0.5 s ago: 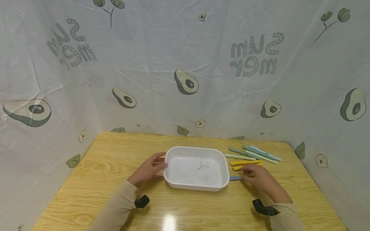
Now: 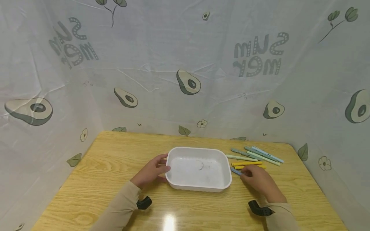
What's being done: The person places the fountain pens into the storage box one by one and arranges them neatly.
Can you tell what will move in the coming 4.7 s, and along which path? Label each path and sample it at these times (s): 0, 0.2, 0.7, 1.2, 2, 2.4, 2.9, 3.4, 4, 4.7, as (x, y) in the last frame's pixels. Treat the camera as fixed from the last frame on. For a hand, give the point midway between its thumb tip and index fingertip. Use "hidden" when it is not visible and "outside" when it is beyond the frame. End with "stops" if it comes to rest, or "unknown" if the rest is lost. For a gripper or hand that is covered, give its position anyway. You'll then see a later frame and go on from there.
blue fountain pen: (241, 174) (241, 172) (244, 173) (244, 173) (247, 167) (247, 164) (245, 163) (244, 164) (244, 163) (245, 158)
right hand: (243, 176) (244, 173) (247, 175) (248, 174) (249, 164) (248, 159) (250, 152) (248, 153) (250, 151) (251, 147)

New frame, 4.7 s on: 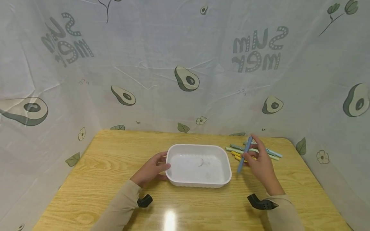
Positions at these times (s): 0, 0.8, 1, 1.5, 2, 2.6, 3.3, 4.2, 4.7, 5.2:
blue fountain pen: (245, 154) (223, 149) (214, 150) (196, 156) (185, 162) (180, 165) stops
right hand: (250, 143) (229, 137) (219, 138) (200, 143) (188, 150) (184, 158) (183, 163) (184, 163) (204, 147) (250, 150)

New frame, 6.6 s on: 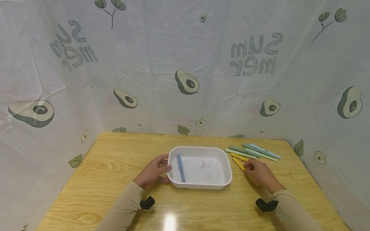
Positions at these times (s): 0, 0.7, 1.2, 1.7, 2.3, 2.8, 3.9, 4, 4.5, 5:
yellow fountain pen: (243, 169) (244, 171) (241, 170) (242, 165) (241, 163) (240, 160) (237, 157) (236, 156) (236, 154) (236, 153)
right hand: (248, 169) (245, 167) (243, 169) (244, 159) (243, 154) (244, 148) (241, 145) (241, 144) (242, 142) (241, 141)

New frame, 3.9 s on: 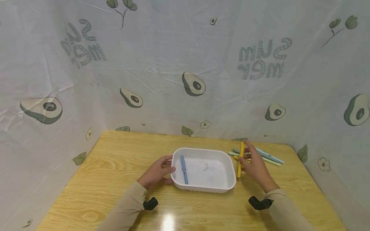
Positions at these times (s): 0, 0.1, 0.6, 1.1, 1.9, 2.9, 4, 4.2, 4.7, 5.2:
yellow fountain pen: (241, 160) (241, 159) (241, 157) (240, 156) (236, 154) (212, 164) (199, 171) (199, 171) (198, 171) (193, 171)
right hand: (245, 149) (245, 147) (246, 146) (246, 144) (241, 143) (216, 152) (201, 164) (202, 164) (200, 166) (196, 164)

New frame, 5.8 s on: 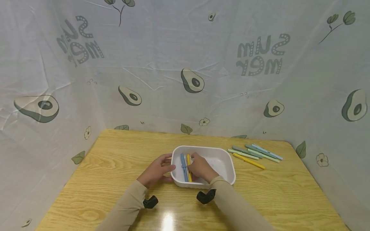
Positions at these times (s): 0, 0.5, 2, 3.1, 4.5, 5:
yellow fountain pen: (249, 161) (249, 161) (249, 160) (249, 169) (250, 178) (250, 180)
right hand: (193, 162) (217, 154) (253, 161) (254, 167) (251, 168) (250, 169)

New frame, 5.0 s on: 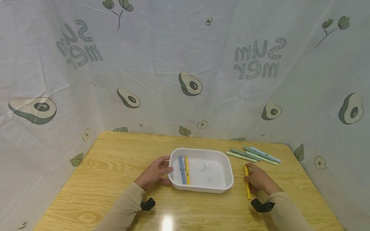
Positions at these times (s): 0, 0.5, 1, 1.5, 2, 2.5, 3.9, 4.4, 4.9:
yellow fountain pen: (247, 183) (247, 182) (246, 176) (244, 168) (243, 161) (243, 159) (248, 162) (246, 163) (241, 163)
right hand: (248, 172) (249, 174) (247, 164) (246, 156) (247, 150) (247, 148) (254, 150) (251, 152) (246, 151)

